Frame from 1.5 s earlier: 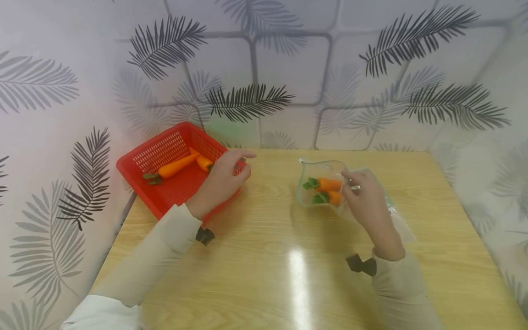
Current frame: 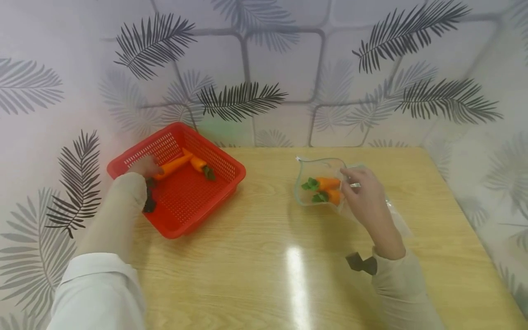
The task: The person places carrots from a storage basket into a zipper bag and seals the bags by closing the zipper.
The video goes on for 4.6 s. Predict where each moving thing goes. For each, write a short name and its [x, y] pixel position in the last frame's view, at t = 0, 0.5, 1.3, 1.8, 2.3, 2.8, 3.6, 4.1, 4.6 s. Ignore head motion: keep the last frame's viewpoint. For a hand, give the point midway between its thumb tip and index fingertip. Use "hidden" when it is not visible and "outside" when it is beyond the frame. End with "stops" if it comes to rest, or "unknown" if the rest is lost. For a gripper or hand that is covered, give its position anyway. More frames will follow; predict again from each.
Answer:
orange carrot with green top: [170, 167] [174, 165] [176, 167] [172, 162] [178, 153] [186, 141] [239, 161] [263, 174] [276, 180]
left hand: [173, 170] [176, 172] [178, 180] [175, 171] unknown

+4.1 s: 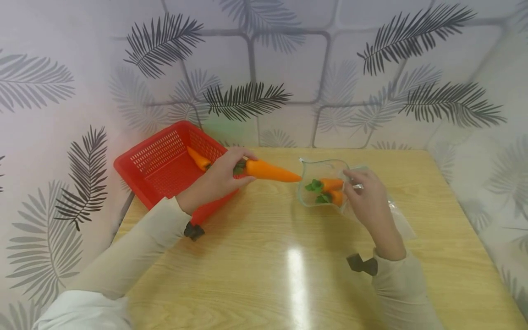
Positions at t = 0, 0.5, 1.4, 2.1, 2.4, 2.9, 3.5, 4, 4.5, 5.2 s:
orange carrot with green top: [267, 171] [280, 178] [297, 179] [307, 191] [310, 196] [314, 197] [321, 201] stops
left hand: [258, 169] [271, 174] [290, 178] [297, 186] [300, 192] [302, 192] [303, 192] [288, 179] [251, 153] [210, 147]

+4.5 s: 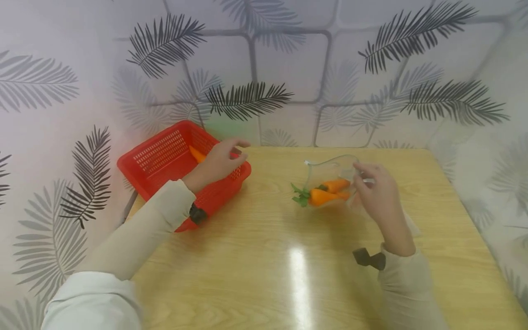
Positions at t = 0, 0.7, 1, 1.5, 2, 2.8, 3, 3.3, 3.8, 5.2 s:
orange carrot with green top: [199, 156] [199, 156] [199, 156] [206, 161] [204, 160] [197, 155] [194, 153] [189, 151] [181, 144] [247, 151]
left hand: [252, 152] [212, 146] [209, 151] [211, 157] [210, 158] [210, 165] [206, 162] [198, 159] [189, 149] [242, 157]

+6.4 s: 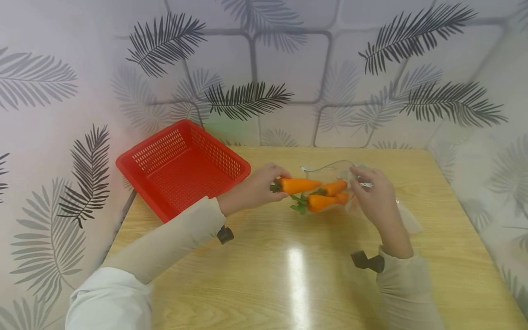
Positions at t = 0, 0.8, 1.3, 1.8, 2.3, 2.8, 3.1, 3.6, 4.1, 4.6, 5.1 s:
clear zipper bag: [341, 192] [340, 192] [341, 193] [342, 194] [345, 195] [344, 195] [343, 193] [341, 193] [339, 196] [336, 194] [327, 190]
orange carrot with green top: [320, 202] [320, 202] [320, 202] [320, 202] [320, 202] [320, 202] [324, 207] [323, 207] [325, 213] [329, 212] hidden
orange carrot with green top: [297, 185] [309, 185] [314, 187] [320, 192] [326, 194] [342, 193] [342, 191] [342, 191] [343, 196] [345, 199] hidden
left hand: [289, 187] [300, 186] [305, 187] [309, 192] [314, 192] [305, 183] [298, 179] [297, 171] [305, 179] [302, 174] [295, 165]
right hand: [344, 174] [343, 175] [344, 176] [344, 175] [344, 175] [348, 176] [347, 175] [349, 174] [350, 175] [356, 174] [354, 183]

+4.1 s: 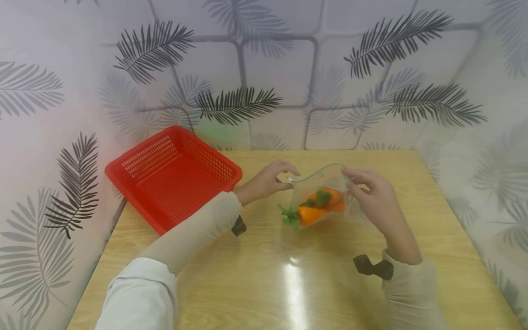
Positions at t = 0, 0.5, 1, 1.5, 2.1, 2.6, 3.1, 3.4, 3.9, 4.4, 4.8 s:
clear zipper bag: [328, 197] [326, 196] [317, 192] [310, 190] [312, 180] [317, 180] [318, 193] [318, 197] [324, 198] stops
left hand: [296, 181] [292, 177] [285, 168] [278, 163] [268, 154] [262, 151] [258, 156] [256, 160] stops
right hand: [339, 176] [344, 175] [342, 184] [334, 217] [350, 197] [372, 178] [377, 173] [379, 173] [384, 174] [389, 169] [389, 167]

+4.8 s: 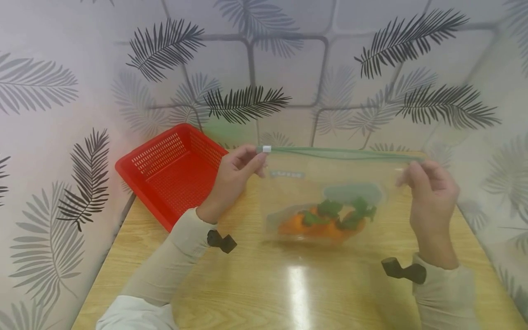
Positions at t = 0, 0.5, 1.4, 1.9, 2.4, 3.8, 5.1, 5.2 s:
right hand: [399, 167] [397, 164] [412, 147] [357, 141] [300, 148] [275, 154] [294, 154] [297, 154]

